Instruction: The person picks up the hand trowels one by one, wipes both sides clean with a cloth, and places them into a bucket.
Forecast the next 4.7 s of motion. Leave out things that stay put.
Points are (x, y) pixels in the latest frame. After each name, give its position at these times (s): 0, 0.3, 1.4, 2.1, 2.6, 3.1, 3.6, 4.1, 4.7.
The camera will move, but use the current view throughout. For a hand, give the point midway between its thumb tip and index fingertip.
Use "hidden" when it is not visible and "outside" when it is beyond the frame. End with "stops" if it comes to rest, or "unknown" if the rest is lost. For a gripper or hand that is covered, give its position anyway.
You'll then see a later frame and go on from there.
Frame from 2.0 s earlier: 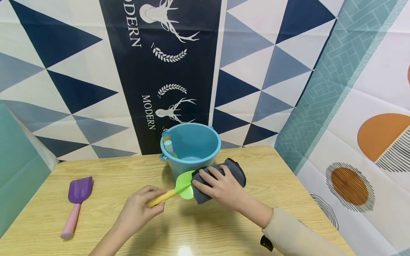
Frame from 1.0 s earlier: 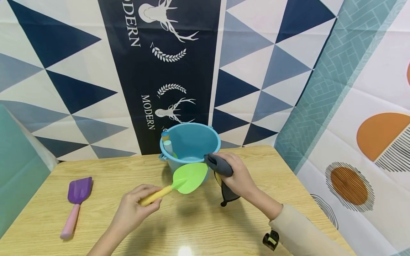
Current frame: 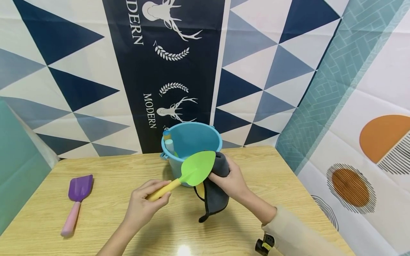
green trowel with yellow handle: (186, 176) (188, 175) (194, 180) (189, 180) (190, 181) (194, 181) (185, 177) (189, 172) (188, 167)
dark gray and yellow cloth: (215, 186) (214, 190) (216, 187) (216, 185) (214, 184) (210, 196) (214, 181) (212, 183) (209, 187)
left hand: (177, 188) (179, 188) (182, 191) (179, 191) (179, 192) (181, 191) (175, 188) (178, 185) (179, 180)
right hand: (216, 163) (214, 167) (218, 162) (217, 164) (217, 160) (209, 174) (218, 159) (217, 161) (212, 166)

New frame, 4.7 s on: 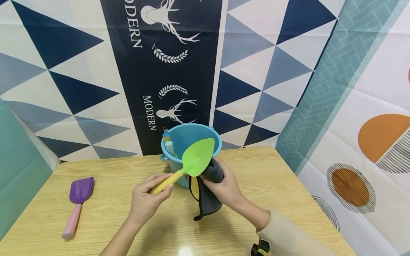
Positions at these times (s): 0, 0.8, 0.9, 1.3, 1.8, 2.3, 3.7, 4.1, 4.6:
green trowel with yellow handle: (187, 168) (185, 166) (184, 165) (184, 164) (184, 169) (187, 170) (187, 164) (188, 162) (181, 157)
dark gray and yellow cloth: (208, 187) (209, 178) (208, 179) (206, 185) (217, 172) (217, 169) (213, 175) (205, 183) (208, 183)
left hand: (178, 181) (178, 180) (178, 179) (177, 177) (177, 183) (179, 184) (181, 178) (181, 176) (174, 170)
right hand: (211, 167) (217, 159) (214, 163) (210, 169) (226, 155) (224, 152) (217, 161) (208, 172) (208, 175)

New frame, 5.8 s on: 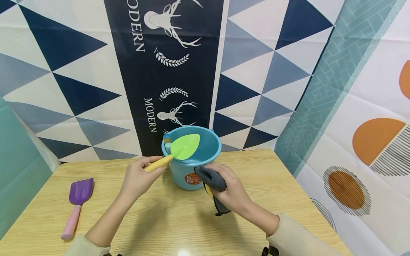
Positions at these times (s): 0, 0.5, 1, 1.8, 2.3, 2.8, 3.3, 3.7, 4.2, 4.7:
left hand: (168, 163) (171, 160) (171, 159) (171, 158) (171, 157) (173, 154) (177, 151) (180, 150) (183, 149) (185, 149)

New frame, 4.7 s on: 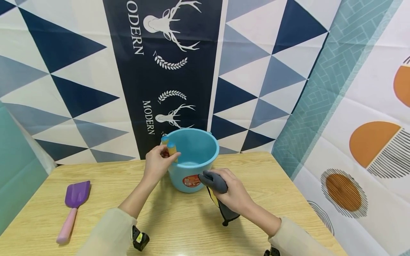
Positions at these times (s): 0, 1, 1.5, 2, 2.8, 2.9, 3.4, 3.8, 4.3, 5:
left hand: (183, 152) (184, 151) (184, 152) (185, 152) (183, 152) (183, 152) (175, 155) (162, 161) (144, 170) (114, 183)

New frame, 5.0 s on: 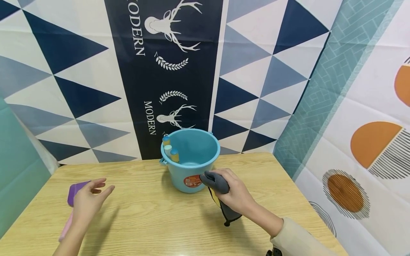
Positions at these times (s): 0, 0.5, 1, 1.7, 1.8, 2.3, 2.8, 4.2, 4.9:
purple trowel with pink handle: (72, 198) (72, 198) (72, 198) (72, 198) (78, 203) (78, 203) (78, 204) (80, 204) (88, 200)
left hand: (116, 183) (96, 195) (87, 202) (83, 213) (83, 214) (82, 218) (79, 215) (78, 213) (85, 209)

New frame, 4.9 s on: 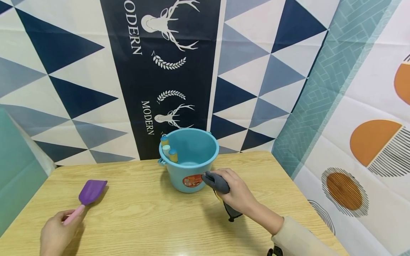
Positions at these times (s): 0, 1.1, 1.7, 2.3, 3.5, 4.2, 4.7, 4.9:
dark gray and yellow cloth: (220, 186) (216, 186) (215, 186) (214, 186) (209, 185) (205, 188) (200, 191) (198, 193)
purple trowel with pink handle: (85, 203) (113, 197) (123, 199) (128, 202) (147, 209) (158, 213) (163, 215) (165, 215)
left hand: (83, 211) (106, 209) (113, 212) (119, 215) (138, 219) (148, 221) (154, 222) (156, 222)

